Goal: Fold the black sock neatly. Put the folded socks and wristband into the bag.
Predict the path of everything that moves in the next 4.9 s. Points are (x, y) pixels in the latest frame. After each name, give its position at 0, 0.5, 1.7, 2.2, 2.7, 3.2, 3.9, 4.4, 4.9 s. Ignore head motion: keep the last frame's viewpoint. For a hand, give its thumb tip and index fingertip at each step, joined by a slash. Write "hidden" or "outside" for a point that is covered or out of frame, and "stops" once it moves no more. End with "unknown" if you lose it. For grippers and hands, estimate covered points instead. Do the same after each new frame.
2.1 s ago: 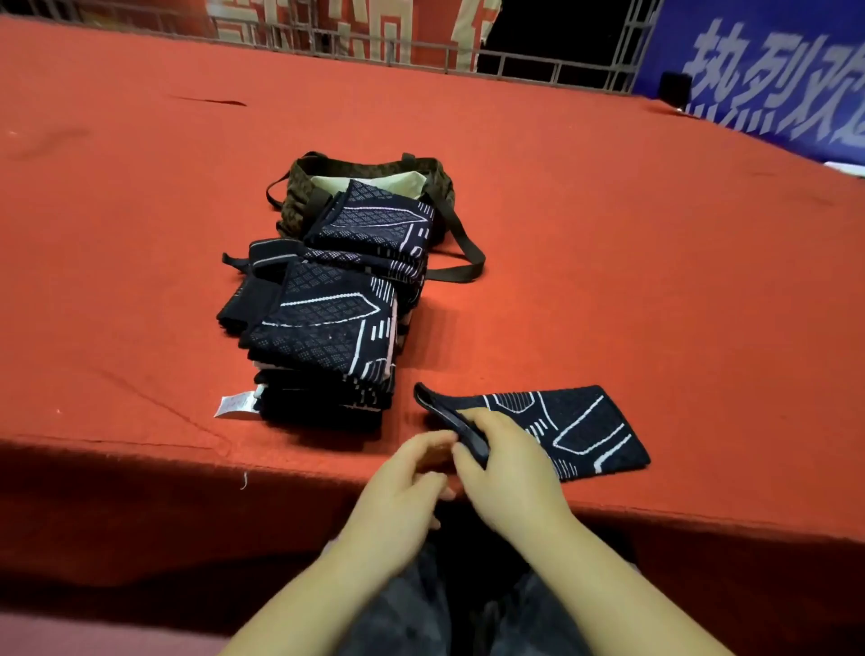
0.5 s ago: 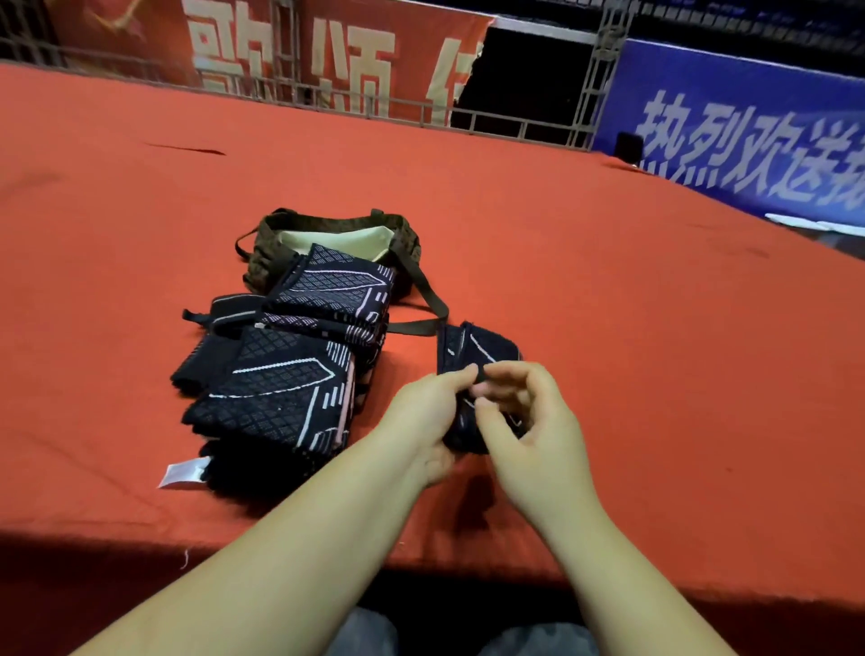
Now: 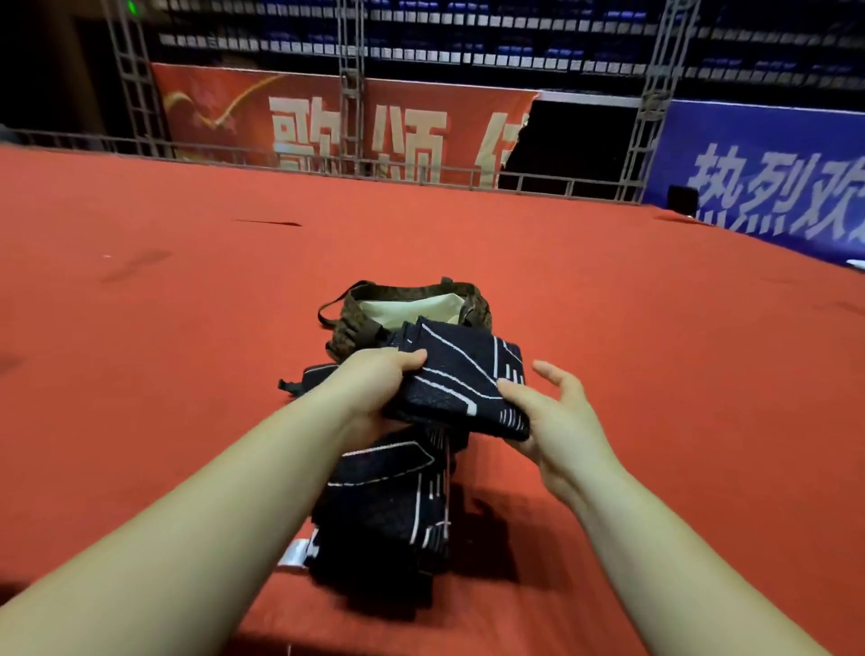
black sock with white lines: (459, 379) (430, 362) (415, 353) (424, 285) (466, 272) (457, 190) (423, 280) (438, 332) (440, 334)
left hand: (433, 355)/(439, 360) (412, 350)/(415, 317) (395, 363)/(385, 366) (394, 285)/(394, 298) (446, 268)/(444, 271) (433, 181)/(425, 190) (400, 275)/(390, 275) (418, 330)/(409, 329) (425, 325)/(414, 333)
right hand: (498, 381)/(521, 362) (452, 364)/(459, 339) (428, 369)/(428, 356) (448, 297)/(440, 293) (482, 280)/(479, 278) (476, 186)/(473, 188) (441, 276)/(443, 278) (454, 324)/(460, 320) (444, 339)/(443, 325)

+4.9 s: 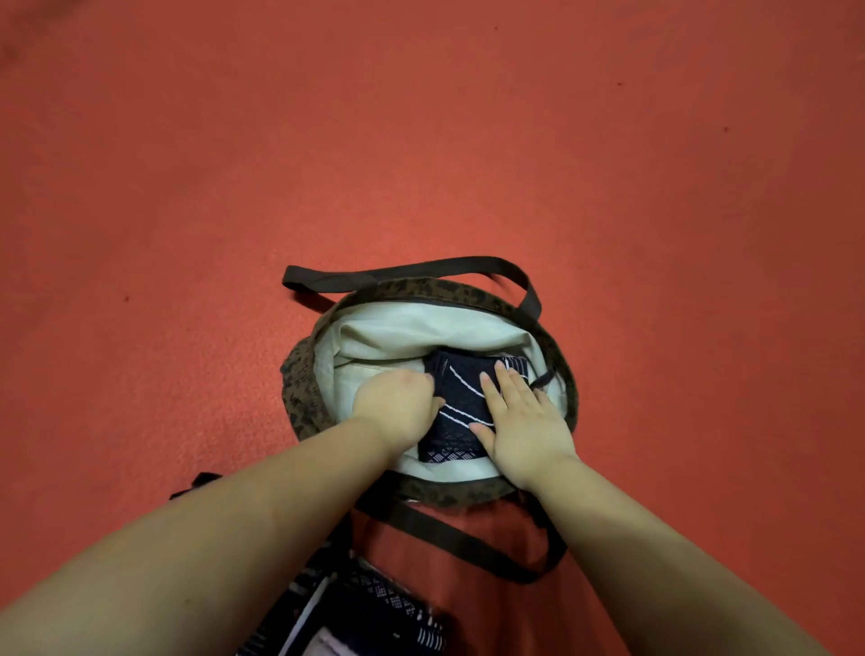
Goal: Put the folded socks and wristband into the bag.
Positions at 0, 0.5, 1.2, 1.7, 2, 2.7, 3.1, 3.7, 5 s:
folded pink and black sock bundle: outside outside outside outside outside (417, 542) (461, 396) (378, 404) (370, 395)
left hand: (444, 390)/(425, 385) (458, 431)/(449, 366) (356, 619)/(352, 555) outside/(296, 615) outside (384, 518)/(359, 474) (443, 391)/(415, 379) (329, 341)/(347, 323) (296, 359)/(333, 298)
right hand: (470, 417)/(483, 366) (475, 426)/(485, 372) (465, 580)/(483, 519) outside outside (432, 540)/(445, 489) (480, 381)/(503, 370) (393, 389)/(423, 367) (390, 428)/(410, 375)

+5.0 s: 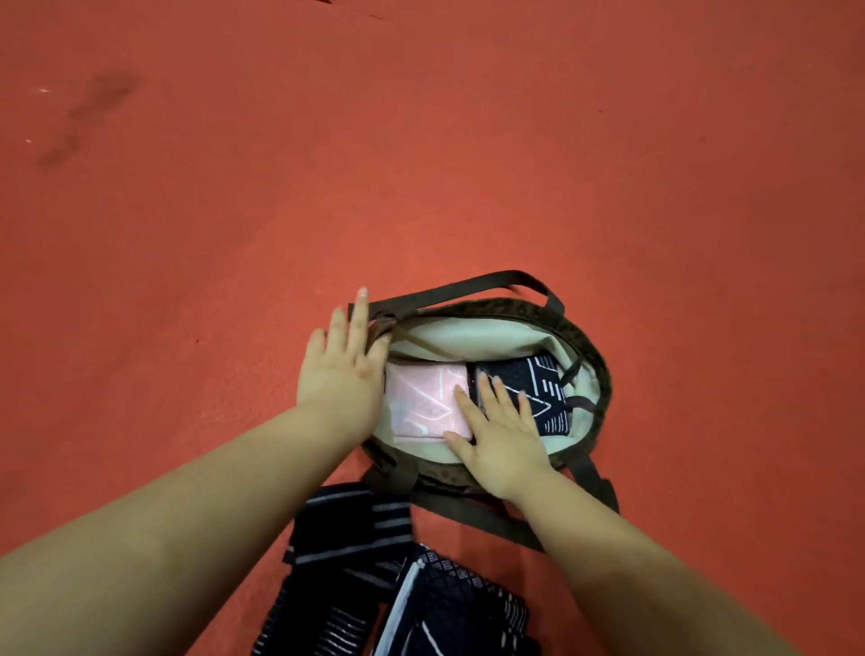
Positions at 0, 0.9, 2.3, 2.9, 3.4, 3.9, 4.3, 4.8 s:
folded black socks with white lines: (457, 615) (441, 631) (425, 651) (463, 542) (519, 387) (519, 402) (524, 395) (529, 390)
left hand: (368, 370)/(391, 317) (444, 651)/(458, 559) (414, 630)/(430, 559) (450, 578)/(433, 506) (492, 383)/(477, 384) (501, 422)/(489, 379) (516, 416)/(508, 361) (518, 465)/(518, 450)
right hand: (447, 427)/(457, 380) outside/(530, 596) outside/(505, 641) (494, 593)/(496, 528) (545, 380)/(562, 342) (548, 420)/(545, 378) (539, 405)/(545, 362) (527, 488)/(523, 449)

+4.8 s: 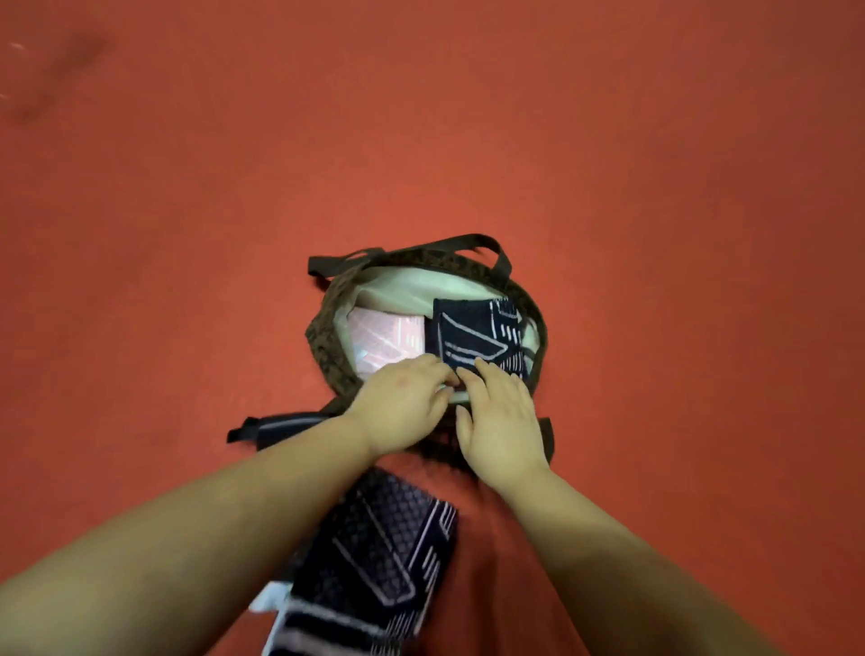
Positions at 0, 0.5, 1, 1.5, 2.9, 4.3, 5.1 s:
folded purple diamond-patterned socks: (383, 545) (397, 523) (391, 488) (460, 340) (385, 343) (383, 335) (383, 335)
folded navy socks: hidden hidden (392, 550) (392, 550) (392, 550) (392, 550) (371, 536)
left hand: (452, 388)/(456, 378) (349, 532)/(323, 530) (348, 517)/(352, 482) (421, 329)/(397, 324) (340, 294)/(315, 283) (359, 436)/(335, 457) (342, 550)/(320, 512)
right hand: (461, 409)/(464, 381) (399, 556)/(417, 541) (390, 514)/(394, 476) (468, 344)/(481, 324) (365, 336)/(372, 306) (399, 448)/(412, 432) (371, 579)/(380, 548)

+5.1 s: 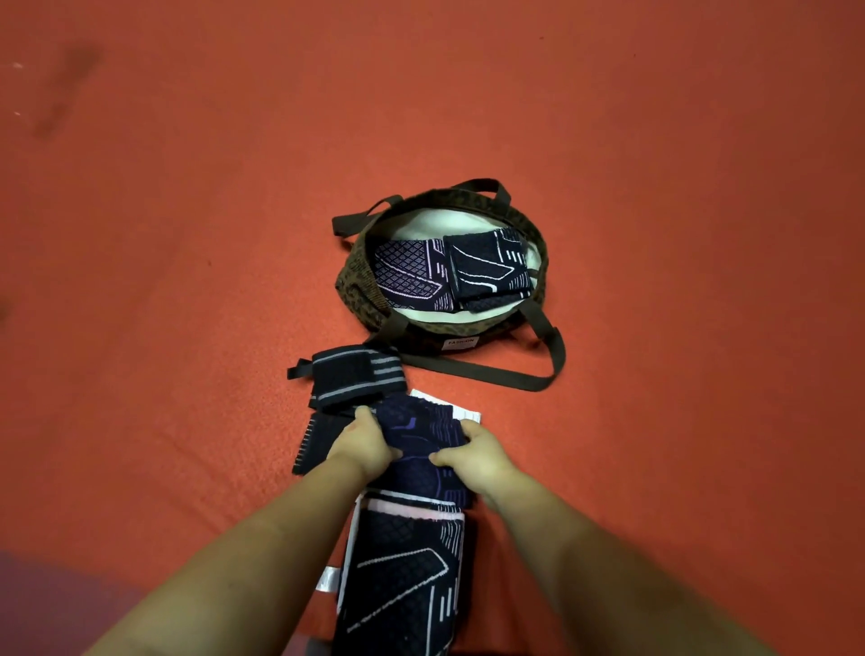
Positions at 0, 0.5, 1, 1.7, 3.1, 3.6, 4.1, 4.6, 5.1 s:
folded navy socks: (419, 449) (459, 385) (491, 260) (481, 269) (490, 254) stops
folded white socks: (449, 407) (449, 407) (449, 407) (449, 407) (483, 321) (443, 258) (414, 265) (414, 268) (405, 265)
left hand: (401, 450)/(376, 424) (429, 378)/(427, 365) (469, 258)/(438, 227) (474, 276)/(461, 241) (454, 331)/(458, 332) (403, 268)/(395, 266) (395, 273)/(396, 237) (402, 282)/(392, 256) (392, 499)/(373, 498)
right hand: (430, 462)/(433, 439) (484, 380)/(469, 362) (515, 242)/(540, 210) (493, 262)/(500, 228) (502, 313)/(495, 309) (459, 238)/(473, 249) (416, 275)/(425, 234) (433, 281)/(421, 250) (425, 449)/(442, 450)

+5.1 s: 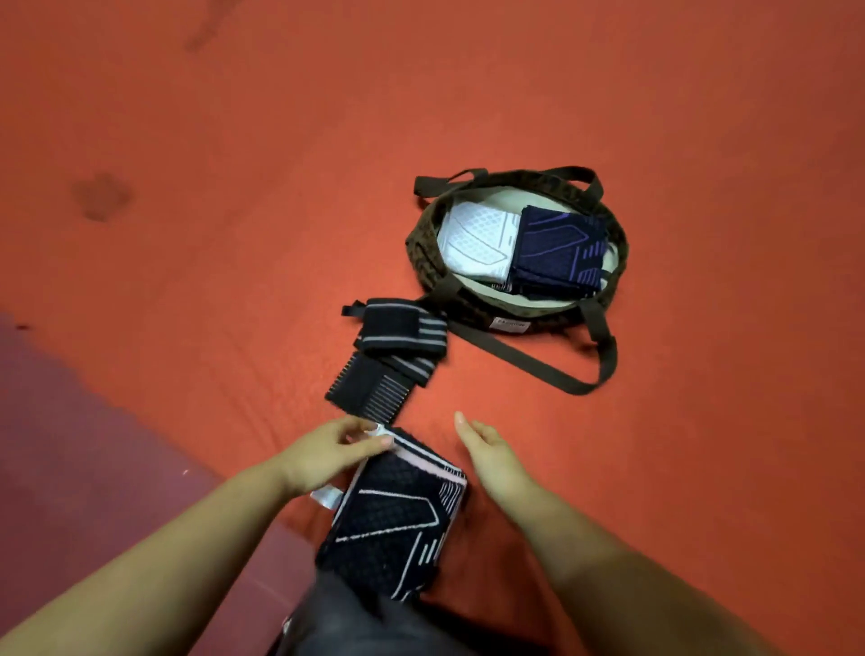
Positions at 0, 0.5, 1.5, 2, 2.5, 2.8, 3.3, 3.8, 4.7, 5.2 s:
folded black socks with pink edge: (393, 518) (404, 504) (490, 397) (474, 407) (498, 330) (558, 259) (550, 261) (553, 251) (564, 241) (564, 241)
left hand: (401, 445)/(385, 441) (394, 509)/(378, 492) (476, 392)/(448, 381) (466, 395)/(453, 382) (482, 317)/(483, 327) (525, 234)/(530, 245) (532, 240)/(541, 198) (550, 266)/(548, 216) (455, 399)/(441, 396) (450, 403)/(445, 385)
right hand: (444, 412)/(460, 419) (409, 504)/(410, 494) (517, 396)/(539, 381) (503, 391)/(513, 373) (538, 319)/(512, 309) (589, 239)/(578, 228) (575, 243)/(583, 214) (557, 244)/(582, 211) (510, 397)/(534, 367) (476, 389)/(478, 385)

